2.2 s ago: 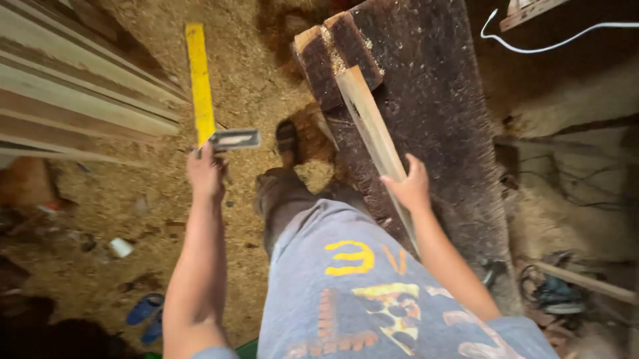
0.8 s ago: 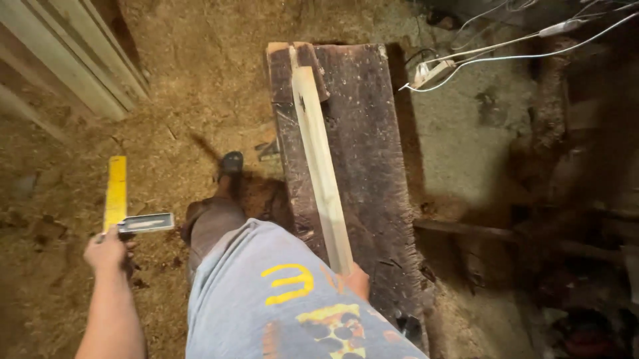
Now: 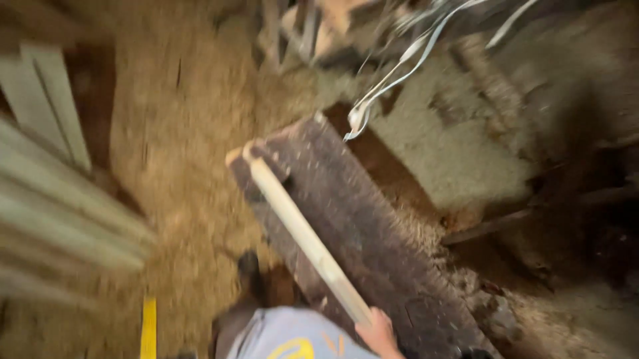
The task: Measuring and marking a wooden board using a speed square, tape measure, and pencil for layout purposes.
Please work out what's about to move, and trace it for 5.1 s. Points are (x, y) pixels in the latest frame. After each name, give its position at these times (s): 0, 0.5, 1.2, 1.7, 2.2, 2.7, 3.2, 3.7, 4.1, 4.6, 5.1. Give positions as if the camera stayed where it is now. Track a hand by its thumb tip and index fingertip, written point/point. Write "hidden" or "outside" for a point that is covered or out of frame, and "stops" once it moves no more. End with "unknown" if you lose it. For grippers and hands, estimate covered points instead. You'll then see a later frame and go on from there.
yellow try square with black handle: (146, 315) (151, 295) (254, 175) (278, 164) (280, 156) (280, 159) (279, 166) (279, 163) (279, 161) (279, 158) (287, 165)
dark pen with green end: hidden hidden (215, 202) (230, 182) (204, 177) (205, 167) (205, 168) (226, 151) (233, 151) (227, 150) (247, 172)
right hand: (359, 325)/(368, 318) (345, 301)/(362, 280) (287, 210)/(300, 188) (251, 188)/(258, 159) (252, 176)/(259, 154) (251, 179)/(258, 158) (247, 186)/(255, 167) (249, 188)/(256, 164) (248, 184)/(256, 164) (249, 182)/(257, 158) (257, 192)/(265, 163)

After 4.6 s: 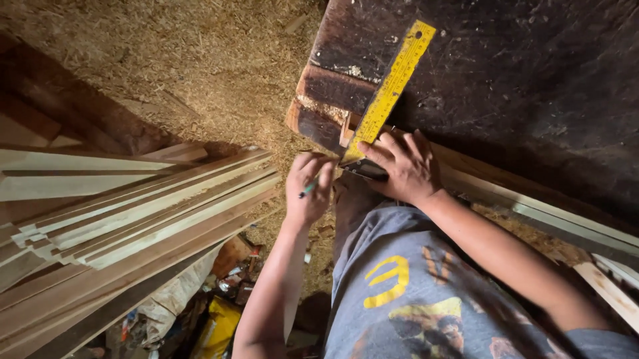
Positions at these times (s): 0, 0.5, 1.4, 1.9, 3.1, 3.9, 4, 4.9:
yellow try square with black handle: (385, 100) (408, 107) (402, 103) (402, 103) (401, 102) (392, 117) (384, 131) (584, 289)
dark pen with green end: (316, 182) (360, 177) (352, 173) (353, 171) (351, 169) (331, 197) (318, 209) (377, 284)
left hand: (331, 163)/(335, 160) (370, 174)/(366, 156) (366, 168)/(362, 154) (365, 168)/(361, 154) (362, 160)/(364, 143) (341, 187)/(343, 176) (326, 200)/(324, 191) (385, 287)/(382, 279)
right hand: (368, 176)/(359, 144) (387, 182)/(379, 150) (380, 181)/(375, 149) (379, 180)/(374, 149) (378, 187)/(385, 149) (371, 190)/(370, 155) (373, 192)/(367, 166) (543, 304)/(563, 298)

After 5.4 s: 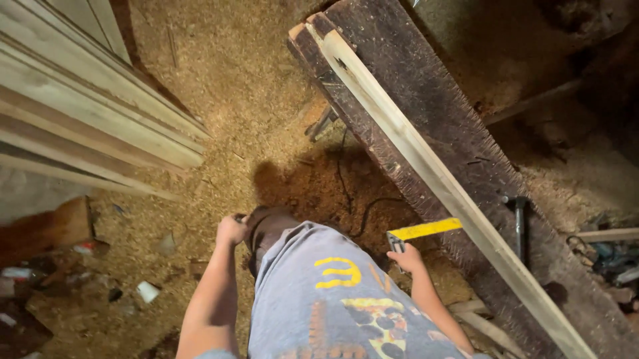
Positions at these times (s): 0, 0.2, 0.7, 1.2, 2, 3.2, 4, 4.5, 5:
yellow try square with black handle: (419, 231) (377, 229) (350, 259) (369, 299) (442, 252) (438, 125) (436, 120) stops
dark pen with green end: (240, 218) (207, 224) (194, 193) (225, 198) (402, 249) (413, 133) (416, 124) stops
left hand: (249, 218)/(246, 217) (213, 223)/(212, 222) (203, 196)/(201, 195) (221, 219)/(226, 209) (418, 264)/(401, 257) (427, 141)/(419, 140) (431, 131)/(424, 131) (429, 132)/(425, 132) (426, 128)/(421, 133)
right hand: (387, 253)/(406, 246) (357, 258)/(371, 249) (317, 279)/(329, 281) (329, 314)/(335, 314) (398, 286)/(406, 276) (425, 158)/(437, 128) (421, 150)/(427, 131) (425, 144)/(432, 124) (423, 148)/(430, 127)

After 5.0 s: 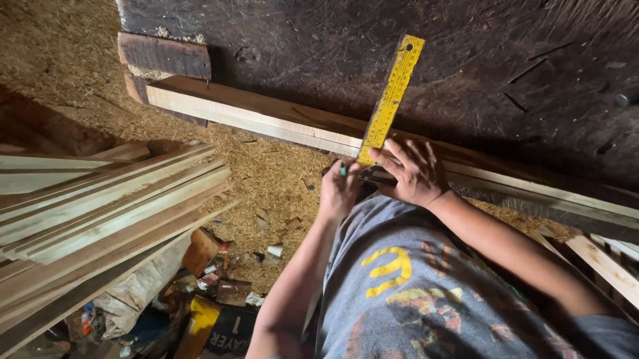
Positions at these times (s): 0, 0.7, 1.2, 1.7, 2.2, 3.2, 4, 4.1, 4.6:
yellow try square with black handle: (387, 107) (387, 105) (385, 112) (390, 122) (536, 166) (585, 158) stops
dark pen with green end: (343, 171) (342, 171) (338, 181) (362, 190) (494, 224) (529, 216) (513, 226) (516, 239) (556, 224)
left hand: (362, 166)/(363, 165) (356, 153)/(358, 144) (352, 160)/(355, 150) (378, 181)/(378, 186) (518, 222)/(512, 217) (545, 212)/(537, 203) (519, 221)/(513, 220) (526, 229)/(522, 237) (570, 216)/(568, 198)
right hand: (380, 178)/(371, 151) (377, 184)/(374, 156) (377, 186)/(377, 161) (431, 205)/(435, 173) (595, 215)/(618, 201) (577, 227)/(583, 202) (575, 220)/(577, 199) (572, 221)/(578, 199) (571, 223)/(575, 204)

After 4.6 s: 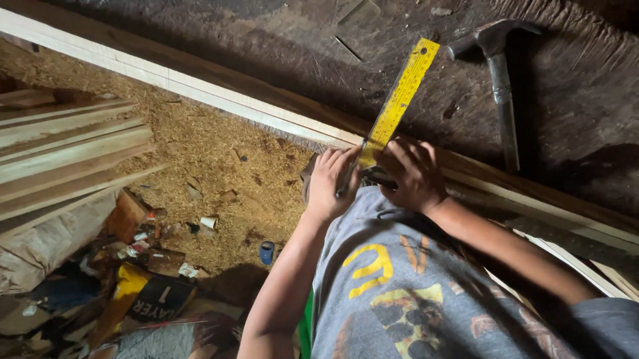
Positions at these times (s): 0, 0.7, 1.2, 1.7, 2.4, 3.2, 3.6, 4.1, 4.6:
yellow try square with black handle: (393, 110) (385, 122) (390, 221) (481, 246) (581, 181) (576, 178) (573, 177) (576, 179) (585, 187)
dark pen with green end: (347, 175) (320, 228) (326, 281) (420, 280) (513, 229) (526, 232) (526, 233) (522, 232) (541, 252)
left hand: (360, 167)/(360, 148) (331, 217)/(335, 208) (337, 277)/(342, 269) (440, 285)/(436, 278) (531, 230)/(526, 230) (544, 232)/(538, 224) (543, 233)/(540, 226) (539, 232)/(535, 223) (562, 236)/(564, 227)
right hand: (384, 182)/(375, 158) (382, 186)/(371, 162) (375, 267)/(382, 252) (447, 294)/(459, 281) (559, 252)/(586, 222) (545, 239)/(557, 215) (539, 237)/(552, 214) (546, 241)/(559, 216) (554, 246)/(566, 223)

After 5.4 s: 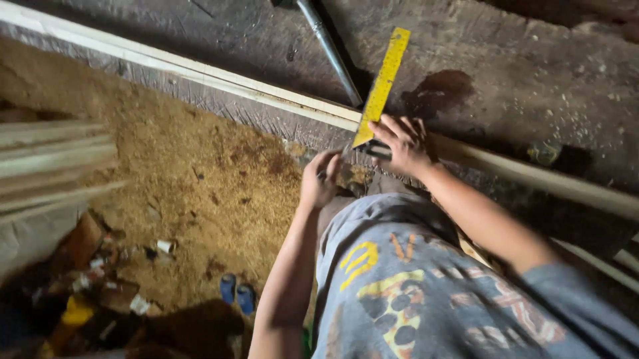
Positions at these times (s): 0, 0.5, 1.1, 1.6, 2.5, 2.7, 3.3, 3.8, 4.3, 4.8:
yellow try square with black handle: (379, 95) (393, 174) (456, 206) (542, 142) (547, 126) (554, 126) (562, 128) (560, 129) stops
dark pen with green end: (329, 168) (320, 261) (419, 256) (496, 191) (512, 176) (514, 177) (520, 179) (519, 179) (526, 180) (545, 176)
left hand: (338, 157)/(344, 152) (326, 255)/(331, 256) (440, 255)/(437, 254) (515, 195)/(510, 193) (532, 178)/(524, 178) (534, 180)/(526, 179) (540, 183)/(530, 181) (540, 184)/(529, 183) (532, 164)/(536, 165) (549, 182)/(558, 170)
right hand: (370, 159)/(368, 123) (381, 224)/(391, 215) (446, 264)/(453, 248) (537, 200)/(567, 165) (539, 182)/(542, 160) (557, 177)/(550, 155) (572, 176)/(559, 159) (574, 177)/(560, 156) (553, 181)/(556, 163) (545, 190)/(553, 161)

